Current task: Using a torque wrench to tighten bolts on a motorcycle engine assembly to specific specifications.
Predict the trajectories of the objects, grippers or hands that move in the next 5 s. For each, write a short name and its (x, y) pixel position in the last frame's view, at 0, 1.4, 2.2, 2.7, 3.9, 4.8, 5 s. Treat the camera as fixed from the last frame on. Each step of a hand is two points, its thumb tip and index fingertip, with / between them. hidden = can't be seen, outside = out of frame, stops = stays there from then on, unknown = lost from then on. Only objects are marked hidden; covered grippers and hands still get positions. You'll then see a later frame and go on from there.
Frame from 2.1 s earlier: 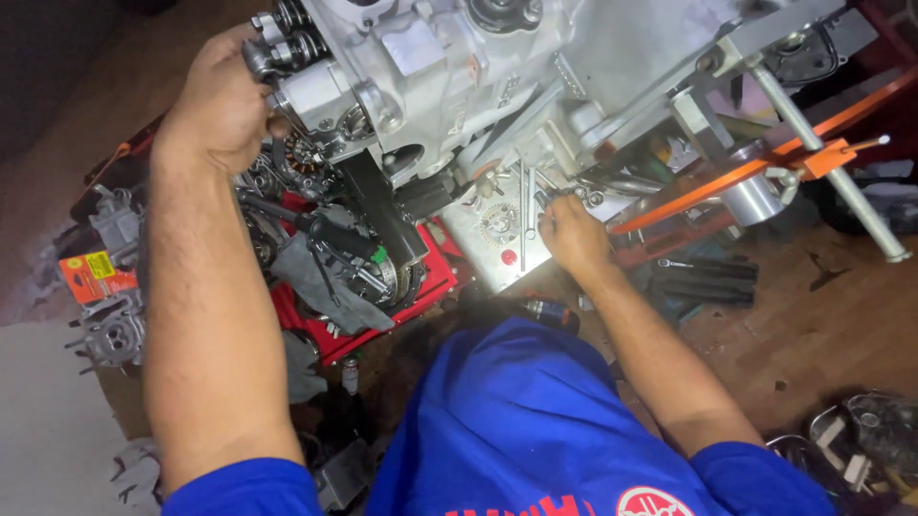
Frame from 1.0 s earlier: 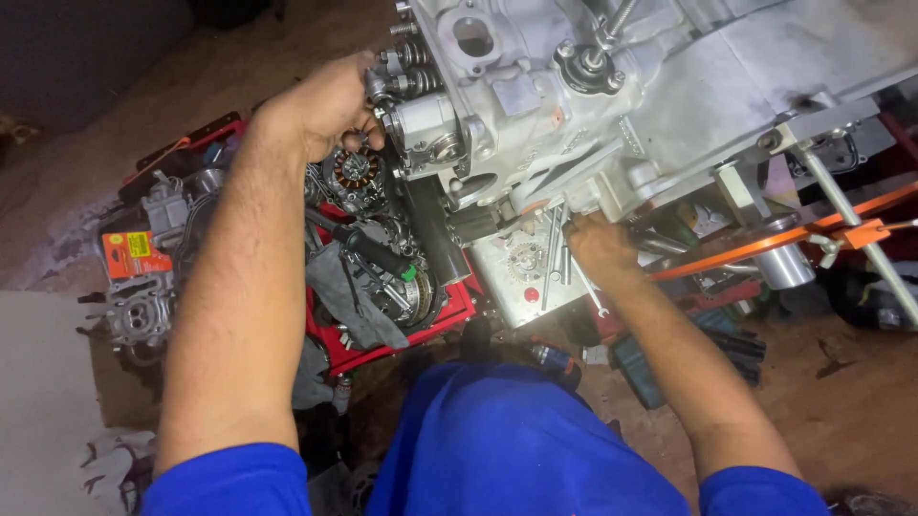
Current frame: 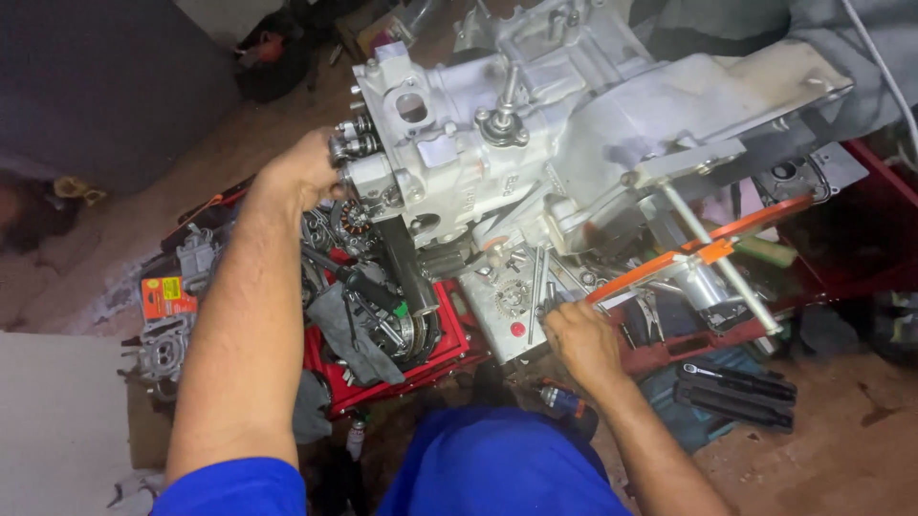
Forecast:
long steel bolt: hidden hidden hidden (356, 158) (330, 217) (317, 277) (316, 275)
left hand: (371, 144)/(371, 157) (352, 147)/(356, 149) (337, 161)/(350, 153) (347, 180)/(353, 163) (306, 231)/(309, 224) (311, 283)/(324, 277) (311, 279)/(323, 273)
right hand: (545, 329)/(555, 331) (581, 358)/(586, 365) (575, 364)/(584, 364) (470, 362)/(477, 370) (354, 293)/(352, 287) (313, 293)/(309, 277) (323, 296)/(316, 242)

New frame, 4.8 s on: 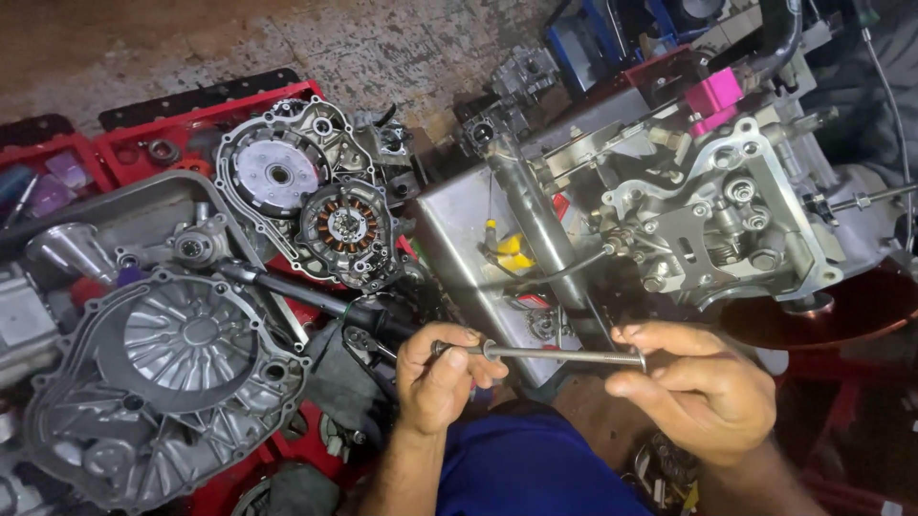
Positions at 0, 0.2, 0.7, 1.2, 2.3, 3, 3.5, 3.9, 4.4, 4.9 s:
long steel bolt: (542, 354) (541, 351) (551, 340) (533, 262) hidden hidden hidden hidden hidden hidden
small metal washer: (641, 363) (638, 362) (612, 353) hidden hidden hidden hidden hidden hidden hidden
left hand: (461, 352)/(473, 341) (461, 346)/(473, 335) (470, 329)/(484, 320) (467, 288)/(474, 274) (610, 211)/(616, 157) (622, 205)/(617, 204) (613, 228)/(624, 193) (537, 225)/(576, 202) (396, 384)/(368, 385) (396, 376)/(379, 371)
right hand: (611, 386)/(659, 375) (636, 389)/(671, 328) (588, 376)/(596, 328) (563, 382)/(563, 309) (562, 398)/(550, 359) (581, 394)/(568, 353) (591, 425)/(576, 388) (583, 431)/(566, 402) (599, 437)/(583, 412) (597, 425)/(588, 404)

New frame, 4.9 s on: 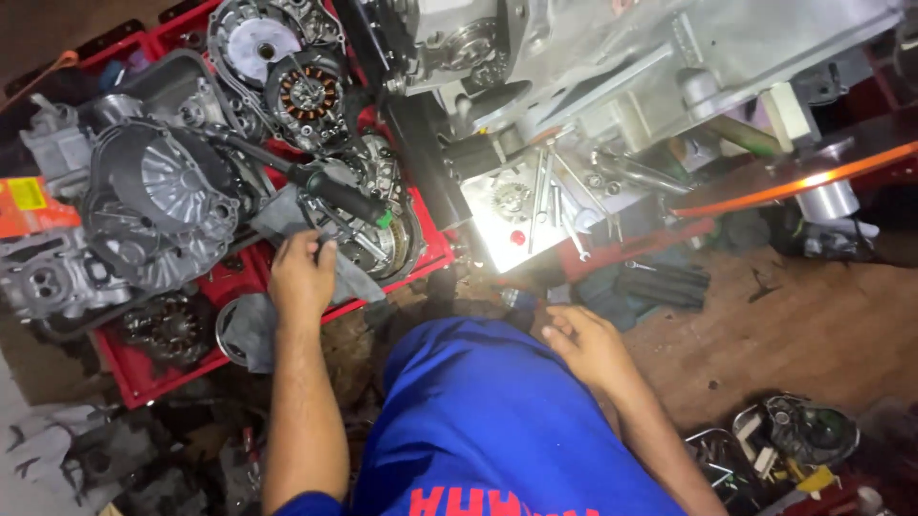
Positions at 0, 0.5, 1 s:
deep chrome socket: (555, 205) (518, 231) (474, 261)
small ratchet handle: (311, 222) (413, 269) (483, 265)
left hand: (330, 242)/(316, 235) (428, 264)/(421, 247) (410, 253)/(415, 244)
right hand: (549, 329)/(548, 307) (539, 193)/(554, 188) (480, 251)/(482, 243)

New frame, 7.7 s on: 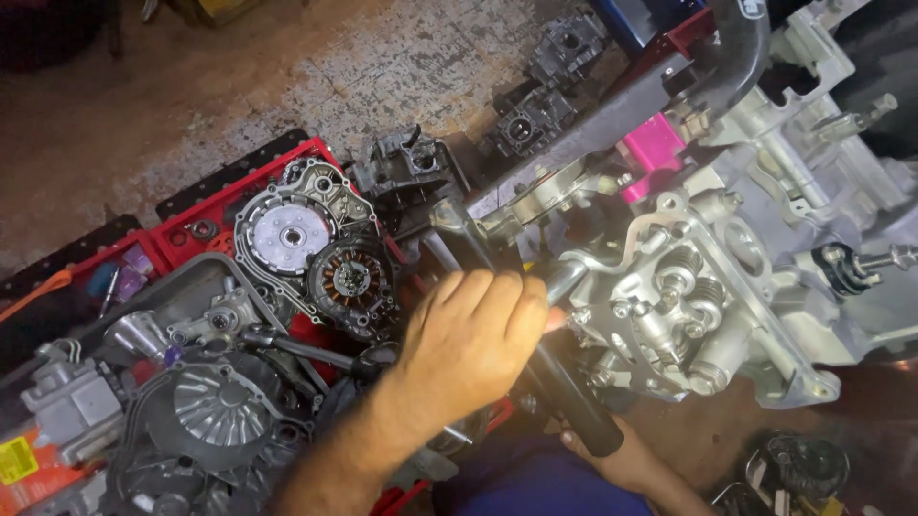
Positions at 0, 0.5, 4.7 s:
torque wrench with green rings: (341, 363) (341, 363) (693, 443)
left hand: (569, 312)/(530, 293) (565, 328)/(531, 248) (489, 274)/(520, 241)
right hand: (564, 436)/(561, 413) (531, 432)/(525, 408) outside

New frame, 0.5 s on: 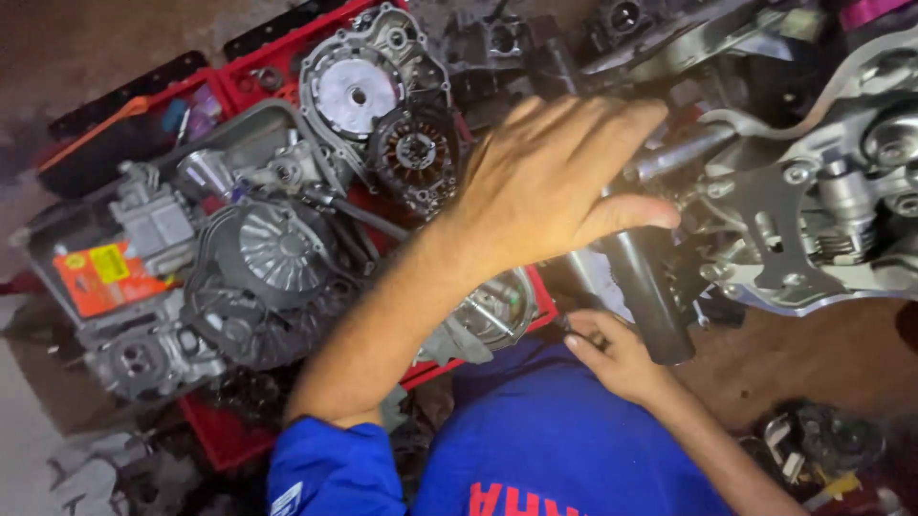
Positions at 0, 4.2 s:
torque wrench with green rings: (390, 229) (778, 378)
left hand: (668, 219)/(648, 117) (592, 137)/(637, 105)
right hand: (571, 341)/(570, 319) outside

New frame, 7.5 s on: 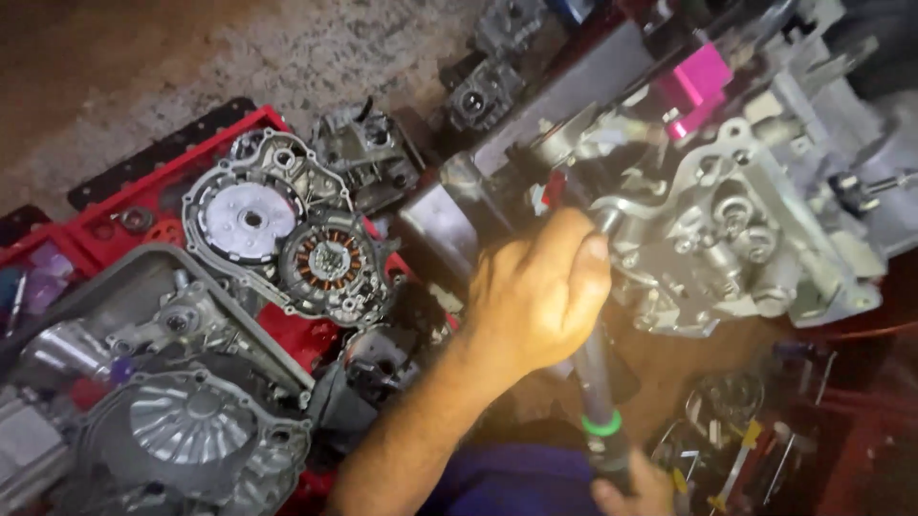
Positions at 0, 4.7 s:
torque wrench with green rings: (597, 394) (785, 420)
left hand: (590, 253)/(579, 260) (567, 213)/(573, 230)

